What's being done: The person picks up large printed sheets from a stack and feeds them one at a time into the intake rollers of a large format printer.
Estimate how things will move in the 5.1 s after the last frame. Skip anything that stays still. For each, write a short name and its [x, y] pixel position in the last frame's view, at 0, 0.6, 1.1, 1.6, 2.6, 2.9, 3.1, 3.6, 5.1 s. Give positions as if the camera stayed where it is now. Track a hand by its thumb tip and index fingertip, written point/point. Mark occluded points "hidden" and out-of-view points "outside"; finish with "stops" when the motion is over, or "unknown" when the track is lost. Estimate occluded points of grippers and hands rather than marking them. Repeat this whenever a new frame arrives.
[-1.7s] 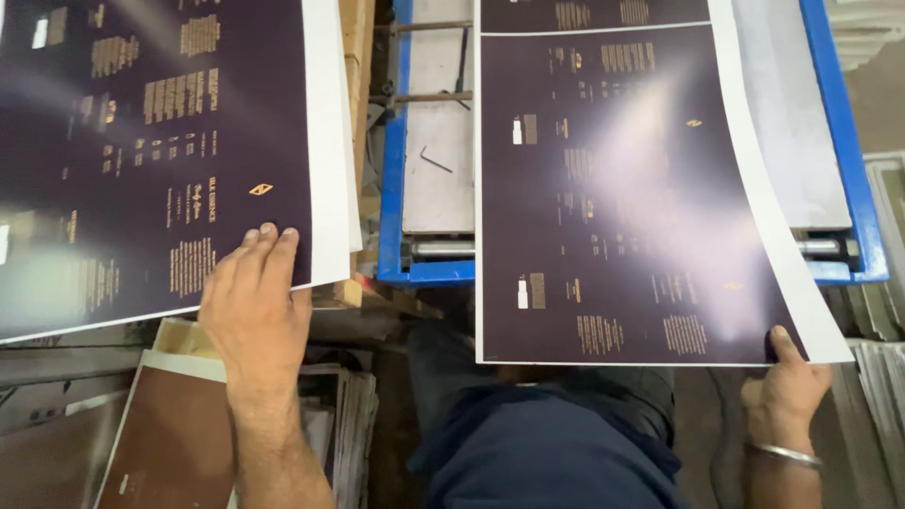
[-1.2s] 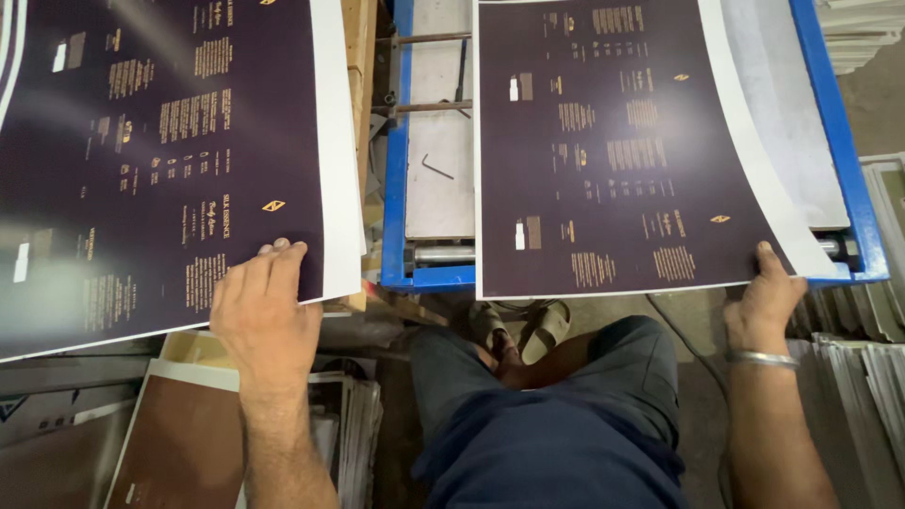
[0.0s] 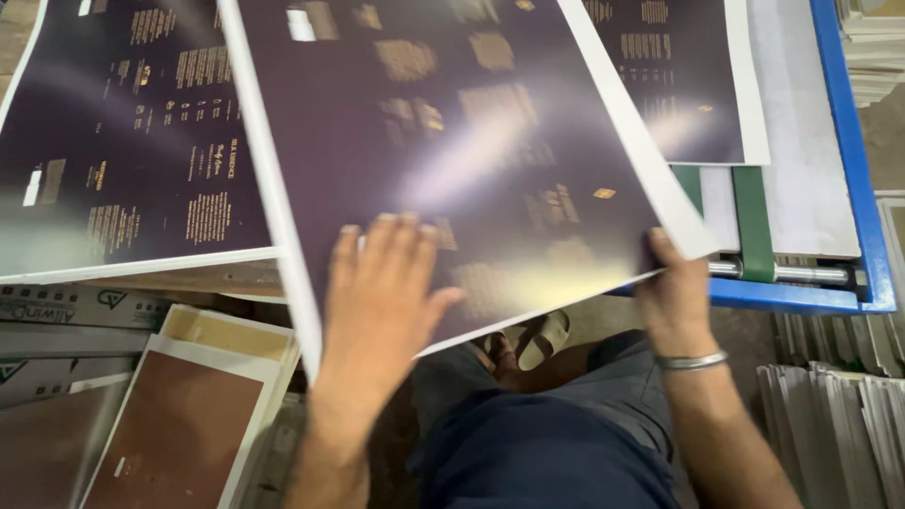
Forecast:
purple printed sheet: [438, 141] [639, 153] [641, 203] [626, 133] [658, 58] [658, 58] [658, 58] [658, 58] hidden
purple printed sheet: [141, 113] [141, 113] [141, 113] [141, 113] [345, 140] [513, 142] [616, 111] [640, 170] [617, 67]
left hand: [459, 295]/[423, 228] [332, 250]/[323, 216] [320, 258]/[307, 217] [324, 253]/[298, 215] [546, 330]/[539, 263] [431, 276]/[386, 211] [361, 235]/[326, 190] [336, 254]/[319, 212] [308, 265]/[286, 210]
right hand: [656, 230]/[662, 211] [784, 283]/[804, 263] [791, 353]/[811, 336] [766, 257]/[779, 242] [558, 280]/[547, 253] [718, 233]/[731, 212] [772, 240]/[796, 217] [795, 319]/[812, 304] [712, 262]/[695, 257]

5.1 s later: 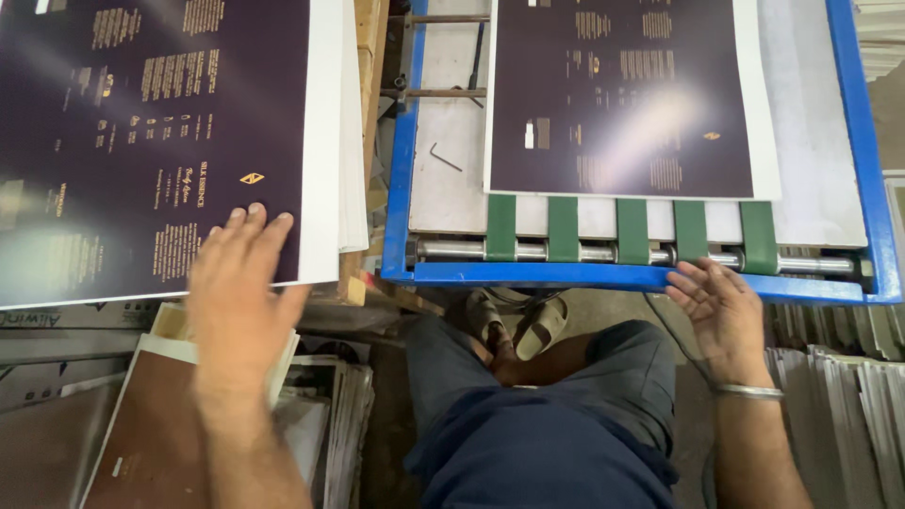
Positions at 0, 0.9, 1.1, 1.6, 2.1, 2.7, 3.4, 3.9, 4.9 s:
purple printed sheet: [149, 113] [529, 161] [656, 150] [661, 177] [680, 107] [728, 45] stops
purple printed sheet: hidden [167, 89] [167, 89] [167, 89] [199, 69] [245, 17] [522, 162] [651, 172] [634, 102]
purple printed sheet: hidden hidden hidden hidden hidden hidden [141, 104] [141, 104] [177, 61]
left hand: [304, 275]/[282, 220] [400, 292]/[359, 229] [323, 253]/[291, 206] [304, 251]/[295, 222] [292, 271]/[274, 234] [248, 262]/[227, 224] [458, 305]/[415, 243] [305, 260]/[285, 222] [270, 244]/[254, 199]
right hand: [720, 267]/[703, 262] [720, 248]/[735, 226] [792, 281]/[816, 262] [794, 329]/[810, 313] [755, 256]/[750, 247] [737, 257]/[725, 247] [715, 247]/[722, 232] [793, 317]/[815, 300] [760, 248]/[742, 246]

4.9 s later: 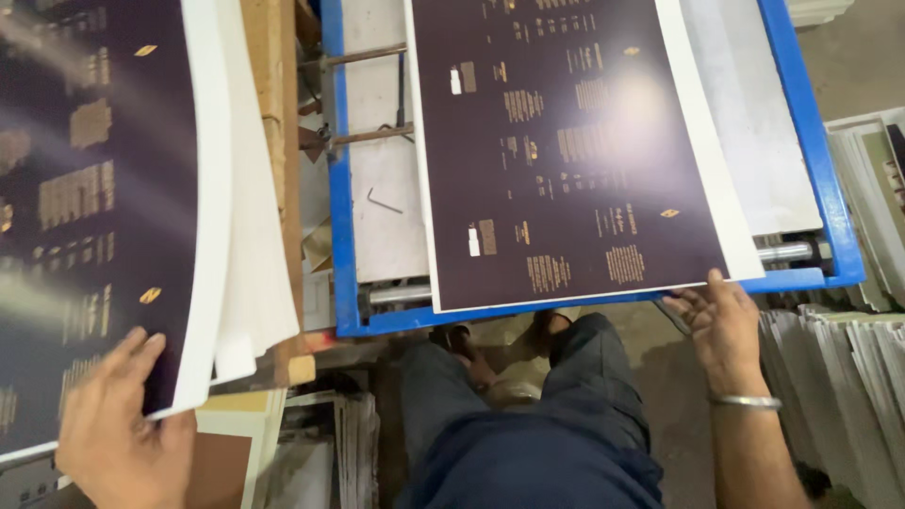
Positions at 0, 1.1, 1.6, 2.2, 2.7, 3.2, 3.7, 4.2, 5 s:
purple printed sheet: [566, 134] outside outside outside outside hidden hidden hidden hidden
purple printed sheet: [78, 198] hidden [105, 121] outside outside outside outside outside outside
purple printed sheet: hidden hidden hidden [64, 77] [64, 77] [64, 77] [64, 77] [86, 79] outside
right hand: [714, 270]/[698, 267] outside unknown

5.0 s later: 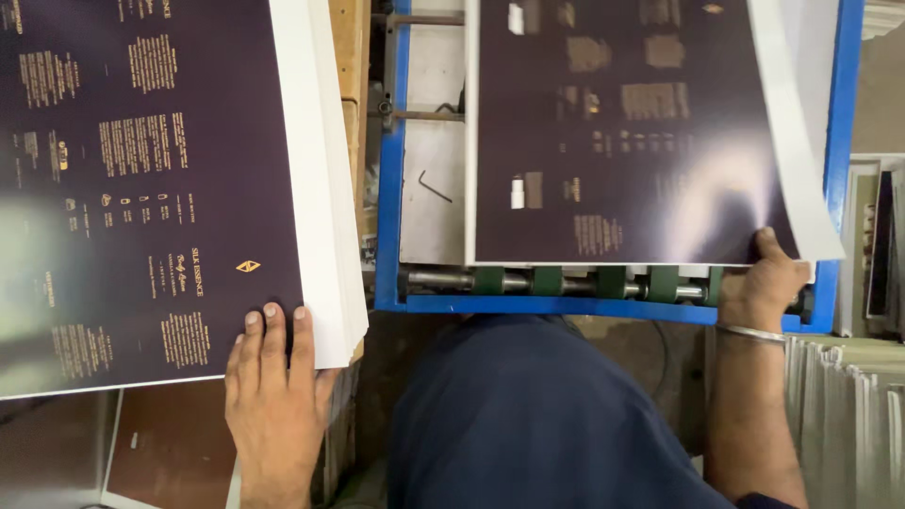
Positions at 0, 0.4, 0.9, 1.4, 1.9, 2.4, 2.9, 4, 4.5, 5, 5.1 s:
purple printed sheet: [629, 92] [649, 117] [718, 48] outside outside outside outside hidden hidden hidden hidden
purple printed sheet: [127, 163] [127, 163] [127, 163] [127, 163] [187, 132] [411, 56] [682, 98] [680, 48] [680, 48] hidden hidden
purple printed sheet: hidden hidden hidden hidden outside outside outside [124, 141] [389, 254] [715, 240] [715, 256]
left hand: [336, 366]/[300, 313] [328, 355]/[306, 312] [286, 372]/[278, 324] [338, 350]/[334, 310] [393, 315]/[385, 267] [429, 325]/[399, 281] [365, 342]/[323, 296] [283, 369]/[285, 311] [521, 413]/[498, 353] [353, 371]/[322, 335] [341, 373]/[322, 340]
right hand: [764, 229]/[781, 212] [748, 283]/[768, 269] [779, 229]/[783, 221] [723, 226]/[719, 226] [522, 275]/[495, 246] [646, 169]/[657, 133] [788, 252]/[808, 239] [711, 250]/[707, 243] [586, 307]/[588, 270] [817, 323]/[849, 307] [811, 337]/[841, 320]

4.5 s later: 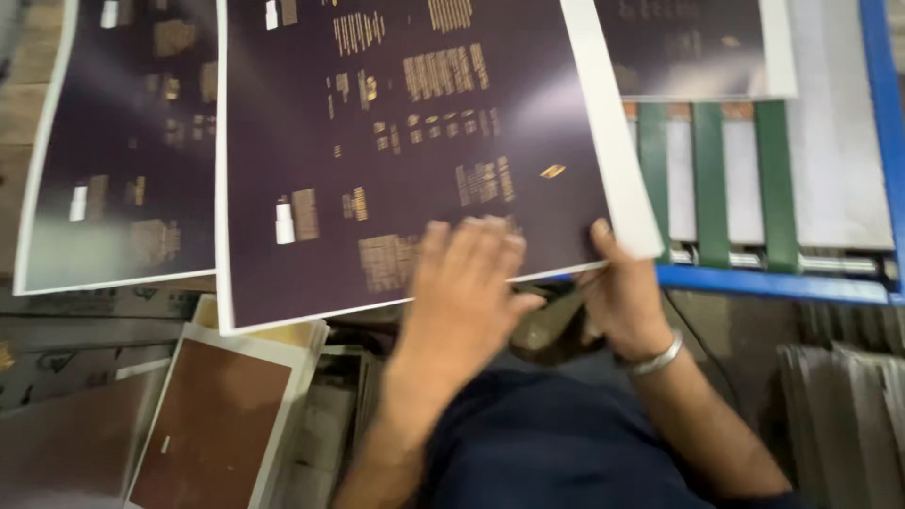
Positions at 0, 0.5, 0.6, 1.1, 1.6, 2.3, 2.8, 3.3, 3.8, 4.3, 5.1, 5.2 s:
purple printed sheet: [417, 113] [714, 142] [715, 154] [682, 164] [682, 106] [682, 106] hidden hidden hidden hidden hidden hidden
purple printed sheet: [134, 127] [134, 127] [134, 127] [134, 127] [258, 149] [297, 266] [633, 153] [681, 178] [696, 179] [687, 121] stops
purple printed sheet: hidden hidden hidden hidden hidden [199, 121] [199, 121] [199, 121] [199, 121] [199, 121] [338, 160] [374, 167]
left hand: [538, 294]/[513, 230] [380, 271]/[355, 224] [369, 273]/[355, 230] [354, 268]/[348, 250] [314, 283]/[302, 249] [513, 304]/[513, 257] [387, 275]/[353, 224] [357, 277]/[344, 250] [364, 273]/[342, 245] [355, 297]/[340, 255] [519, 332]/[515, 281] [550, 359]/[535, 296]
right hand: [599, 219]/[599, 192] [847, 270]/[878, 250] [844, 285]/[873, 263] [822, 285]/[847, 264] [784, 271]/[773, 267] [552, 291]/[530, 255] [806, 243]/[820, 211] [818, 317]/[850, 295] [812, 289]/[842, 271] [769, 275]/[758, 270] [549, 340]/[521, 295] [565, 297]/[557, 273]

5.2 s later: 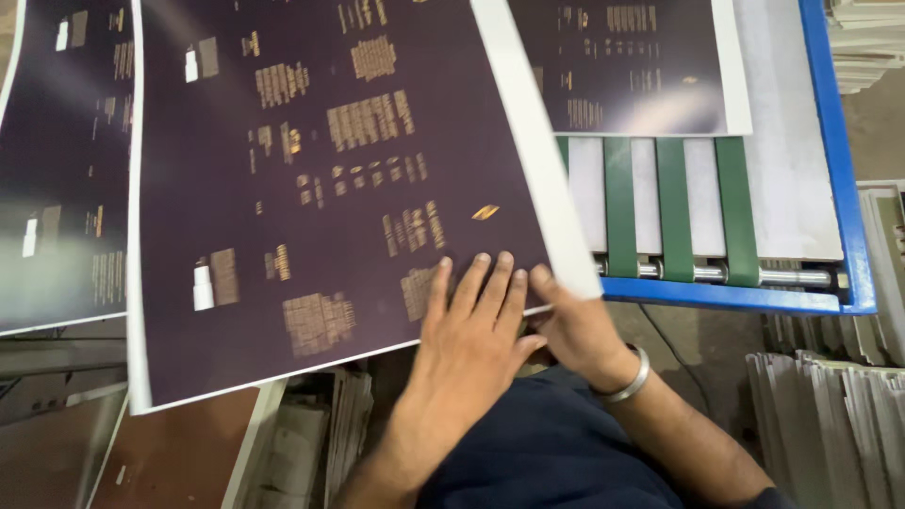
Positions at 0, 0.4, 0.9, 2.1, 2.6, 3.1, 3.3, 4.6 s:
purple printed sheet: [346, 156] [557, 132] [636, 180] [622, 65] [622, 65] hidden hidden hidden
purple printed sheet: [68, 156] [68, 156] [68, 156] [151, 120] [385, 159] [649, 149] [643, 176] [599, 79]
purple printed sheet: hidden hidden hidden [167, 118] [167, 118] [167, 118] [167, 118] [151, 132]
left hand: [527, 327]/[509, 265] [381, 278]/[336, 228] [334, 262]/[327, 241] [253, 247]/[252, 210] [506, 340]/[484, 277] [343, 264]/[330, 223] [338, 257]/[330, 234] [302, 272]/[284, 223]
right hand: [539, 273]/[530, 253] [731, 237]/[751, 214] [782, 338]/[805, 315] [658, 259]/[640, 249] [602, 242]/[601, 217] [798, 275]/[822, 253] [795, 331]/[816, 310] [731, 256]/[717, 252]

